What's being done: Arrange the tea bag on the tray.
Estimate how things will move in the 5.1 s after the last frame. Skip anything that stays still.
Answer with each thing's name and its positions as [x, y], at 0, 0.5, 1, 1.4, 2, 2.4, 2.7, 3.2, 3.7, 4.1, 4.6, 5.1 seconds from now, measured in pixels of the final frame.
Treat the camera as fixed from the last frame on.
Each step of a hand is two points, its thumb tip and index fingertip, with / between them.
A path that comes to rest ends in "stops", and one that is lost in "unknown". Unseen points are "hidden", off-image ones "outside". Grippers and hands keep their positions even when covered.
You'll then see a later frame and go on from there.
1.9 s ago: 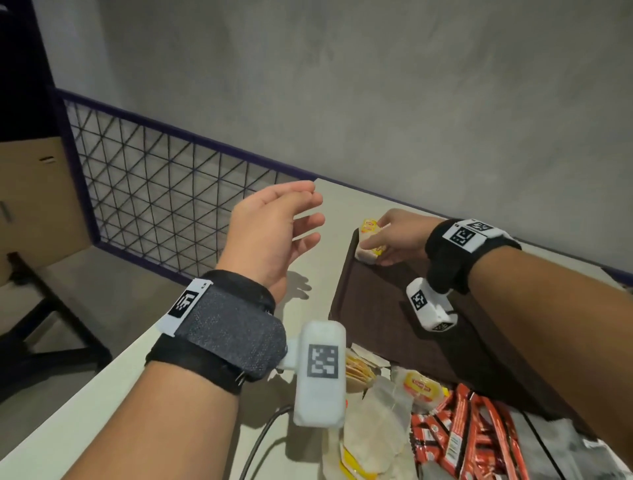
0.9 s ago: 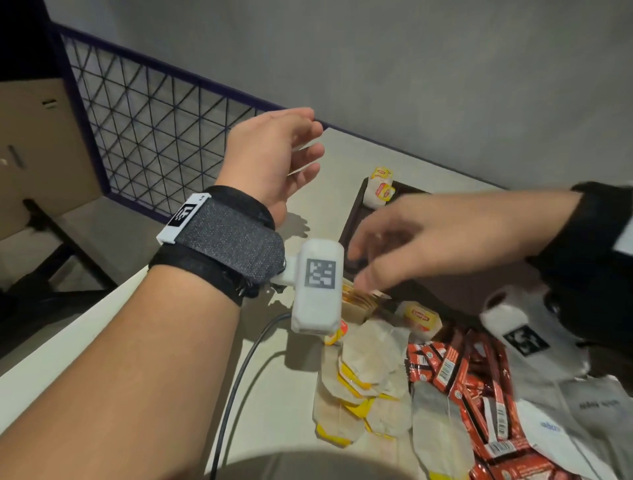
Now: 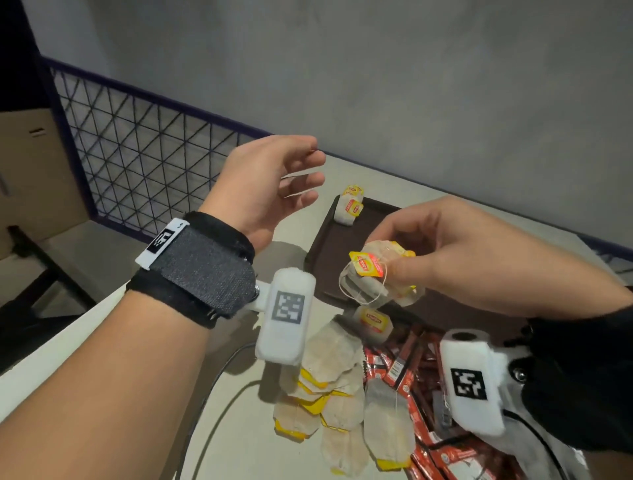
bunch of tea bags: [384, 273] [532, 251] [472, 258] [454, 238] [443, 221] [434, 218] [427, 216] [408, 219] [412, 216] [424, 251] [473, 379] [456, 368]
tea bag with yellow tag: hidden hidden hidden hidden hidden [482, 214] [503, 243] [499, 248] [504, 247] [538, 246] [532, 268] [536, 269]
left hand: [314, 143]/[317, 144] [600, 200]/[609, 214] [508, 246]/[530, 245] [493, 264]/[471, 225] [514, 256]/[472, 203] [483, 188]/[450, 199] [477, 193]/[453, 201] [439, 194]/[442, 205] [446, 212]/[447, 215] [449, 257]/[444, 241] [498, 391]/[489, 387] [538, 260]/[525, 261]
right hand: [374, 276]/[366, 269] [539, 246]/[517, 204] [484, 242]/[482, 204] [485, 216]/[487, 215] [473, 227]/[476, 222] [497, 210]/[514, 210] [500, 204]/[510, 197] [496, 204]/[505, 196] [495, 208]/[505, 198] [548, 203]/[537, 186] [516, 223]/[525, 206] [507, 222]/[503, 208]

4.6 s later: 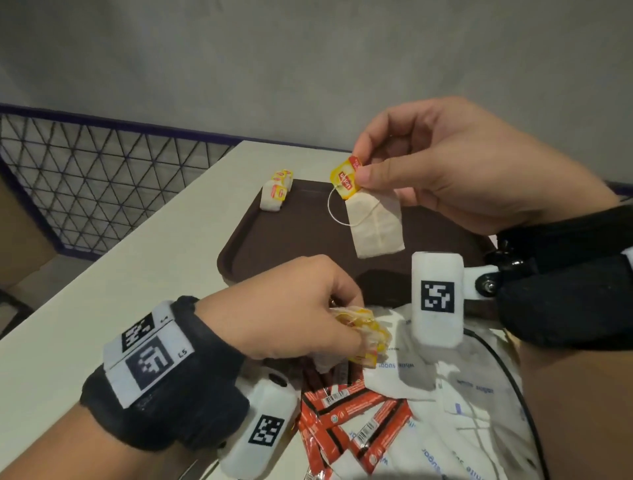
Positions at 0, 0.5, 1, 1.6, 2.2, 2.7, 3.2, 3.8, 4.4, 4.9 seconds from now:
bunch of tea bags: [358, 336] [343, 330] stops
tea bag with yellow tag: [375, 223] [371, 224] [345, 220] [331, 227] [330, 230] [274, 154] [231, 137] [251, 187] [293, 171] [288, 178]
left hand: [371, 342]/[364, 341] [347, 217]/[354, 219] [327, 216]/[324, 206] [335, 226]/[349, 192] [340, 203]/[353, 215] [268, 131]/[269, 130] [232, 126]/[231, 138] [265, 130]/[269, 162] [303, 184]/[284, 162] [298, 177]/[299, 157]
right hand: [354, 182]/[355, 165] [350, 183]/[344, 170] [349, 159]/[351, 156] [348, 147]/[353, 134] [344, 131]/[349, 127] [313, 204]/[320, 203] [319, 231]/[319, 220] [308, 150]/[310, 157] [341, 114]/[318, 134] [324, 145]/[321, 139]

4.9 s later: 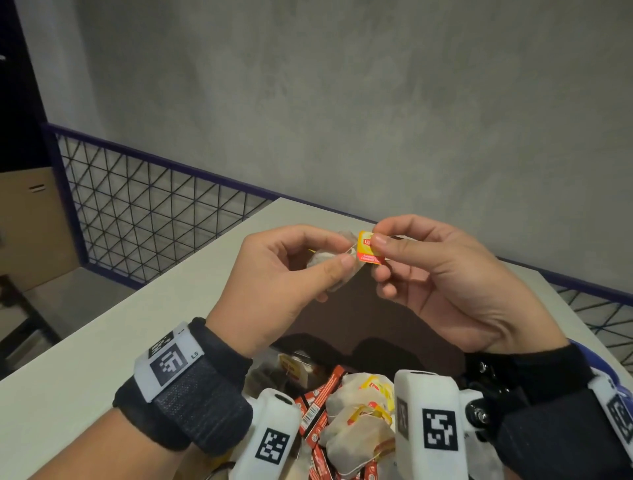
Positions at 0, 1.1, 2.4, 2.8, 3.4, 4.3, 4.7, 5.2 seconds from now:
tea bag with yellow tag: [338, 263] [336, 257] [351, 266] [349, 269] [326, 222] [300, 260] stops
left hand: [347, 263]/[351, 247] [355, 275]/[353, 239] [350, 272]/[351, 268] [349, 268]/[352, 263] [273, 198]/[269, 195] [220, 214]/[219, 215] stops
right hand: [375, 243]/[371, 235] [360, 251]/[362, 248] [357, 244]/[351, 240] [354, 244]/[350, 238] [328, 219]/[330, 217] [304, 265]/[309, 256] [311, 263]/[311, 257] [309, 249]/[307, 248]

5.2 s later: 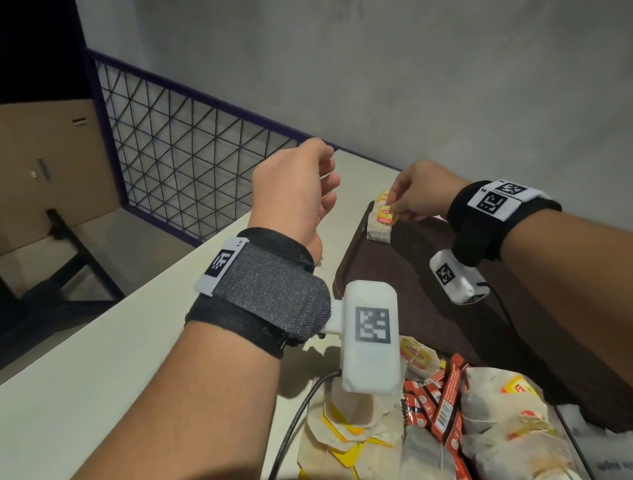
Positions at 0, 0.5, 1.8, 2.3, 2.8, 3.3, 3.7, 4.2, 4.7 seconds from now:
tea bag with yellow tag: [381, 221] [382, 221] [380, 187] [395, 176] [401, 178] [405, 185] [403, 171] [382, 220] [382, 220]
left hand: [329, 157]/[333, 155] [330, 154]/[335, 154] [396, 177]/[408, 160] [406, 171]/[400, 151] [408, 159]/[406, 148] [423, 163]/[424, 163] [396, 159]/[403, 157] [327, 146]/[331, 145] [332, 152]/[335, 146]
right hand: [396, 210]/[394, 208] [408, 216]/[407, 216] [398, 180]/[393, 172] [429, 168]/[423, 152] [436, 167]/[440, 141] [431, 169]/[436, 162] [428, 153]/[432, 153] [391, 216]/[394, 208] [389, 204]/[397, 205]

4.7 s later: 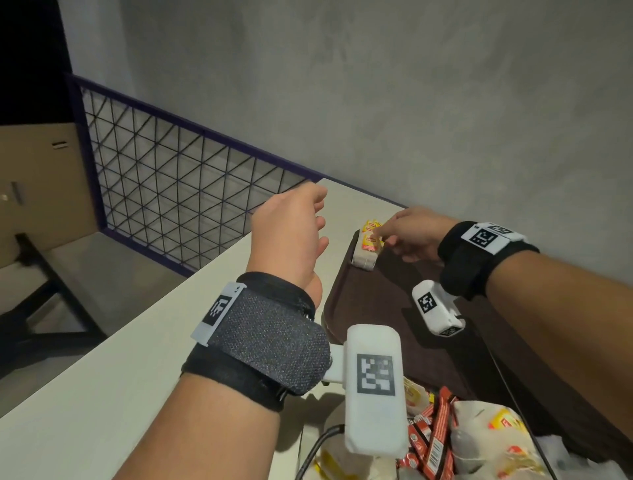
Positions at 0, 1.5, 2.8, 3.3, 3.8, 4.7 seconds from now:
tea bag with yellow tag: [367, 248] [405, 203] [412, 218] [397, 231] [367, 251] [375, 246]
left hand: [321, 191]/[324, 187] [366, 197]/[369, 199] [418, 232]/[422, 192] [309, 178]/[304, 159] [302, 182]/[303, 165] [307, 182]/[308, 177]
right hand: [374, 235]/[381, 235] [428, 199]/[424, 192] [438, 201]/[432, 201] [405, 215]/[406, 212] [374, 249]/[375, 243] [382, 258]/[394, 229]

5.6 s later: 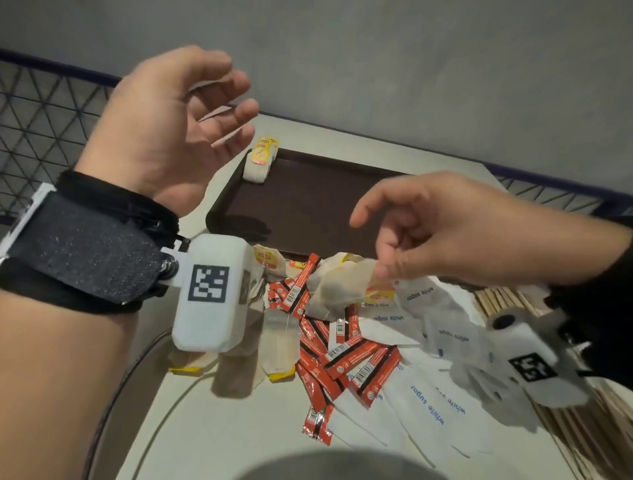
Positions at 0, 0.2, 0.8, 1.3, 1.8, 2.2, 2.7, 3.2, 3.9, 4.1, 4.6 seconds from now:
tea bag with yellow tag: [352, 284] [383, 214] [342, 170] [317, 134] [324, 124] [327, 123] [322, 136] [320, 146] [312, 138] [284, 114] [255, 171]
left hand: [224, 60]/[226, 68] [319, 96]/[336, 110] [341, 152]/[351, 152] [310, 126]/[319, 125] [307, 126]/[297, 103] [315, 123]/[321, 106] [323, 159]/[328, 121] [342, 147]/[336, 123] [320, 134]/[309, 95] [260, 93]/[245, 64] [146, 59]/[135, 45]
right hand: [367, 278]/[349, 232] [398, 205]/[380, 175] [353, 144]/[345, 101] [354, 129]/[348, 111] [344, 124]/[354, 105] [352, 124]/[351, 88] [354, 117]/[343, 89] [342, 134]/[345, 64] [335, 127]/[337, 128] [305, 98]/[311, 98] [260, 159]/[264, 157]

